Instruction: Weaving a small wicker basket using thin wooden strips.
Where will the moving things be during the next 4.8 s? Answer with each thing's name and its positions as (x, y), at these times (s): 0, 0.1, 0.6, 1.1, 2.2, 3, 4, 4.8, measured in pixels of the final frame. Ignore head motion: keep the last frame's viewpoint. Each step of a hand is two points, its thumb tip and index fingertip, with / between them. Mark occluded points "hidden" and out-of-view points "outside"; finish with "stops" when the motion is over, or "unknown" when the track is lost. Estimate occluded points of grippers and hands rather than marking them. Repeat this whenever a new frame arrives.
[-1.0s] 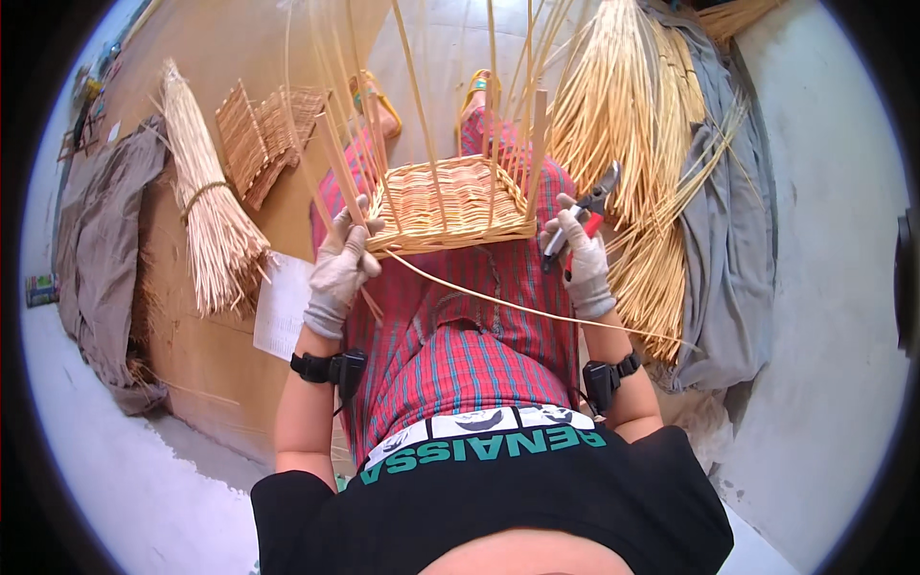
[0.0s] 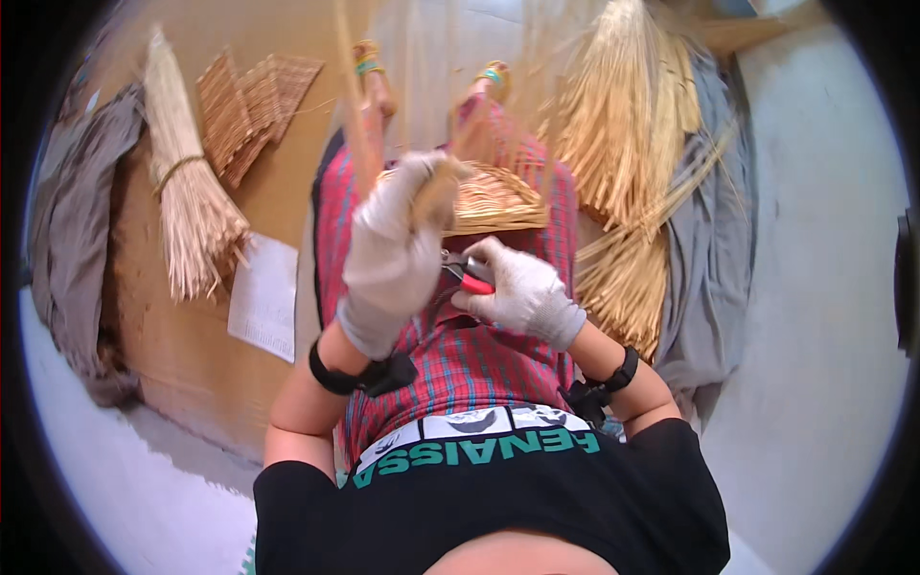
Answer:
partly woven wicker basket: (474, 198) (487, 201) (482, 200) (501, 194) (218, 234) (269, 335) (258, 180) (305, 141)
red-handled pruning shears: (467, 273) (481, 274) (528, 271) (595, 263) hidden hidden hidden hidden
left hand: (458, 205)/(468, 175) (481, 175)/(485, 139) (576, 101)/(563, 91) (553, 114)/(556, 115) (127, 361)/(134, 320) (277, 352)/(282, 329) (190, 246)/(190, 233) (263, 221)/(238, 171)
right hand: (463, 296)/(478, 263) (477, 298)/(481, 276) (533, 259)/(489, 270) (557, 282)/(558, 268) (589, 267)/(613, 251) (598, 255)/(597, 259) (583, 264)/(574, 270) (583, 197)/(579, 177)

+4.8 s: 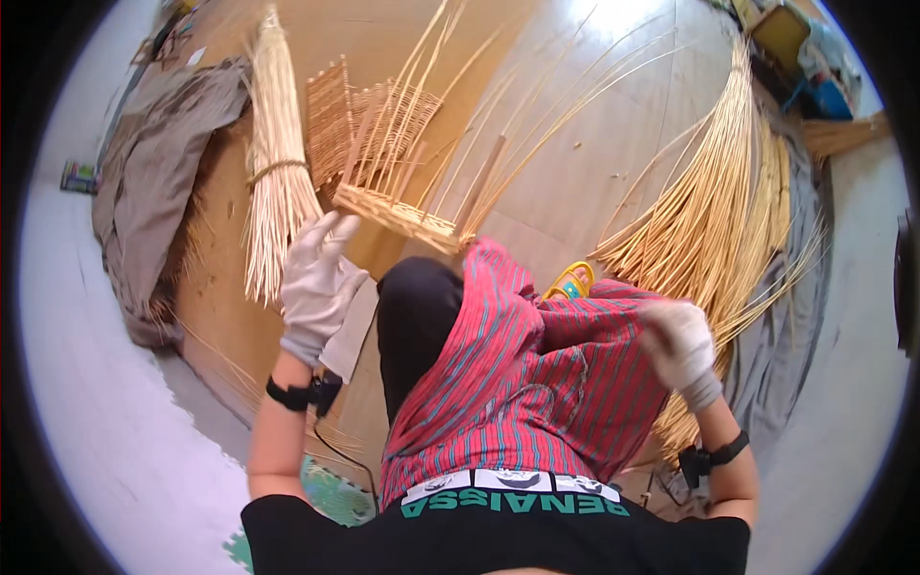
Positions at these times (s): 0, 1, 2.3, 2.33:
partly woven wicker basket: (405, 213) (634, 74) hidden hidden
left hand: (351, 279)/(334, 228) (490, 219)/(497, 199) outside outside
right hand: (657, 332)/(659, 314) (614, 309)/(609, 296) outside outside

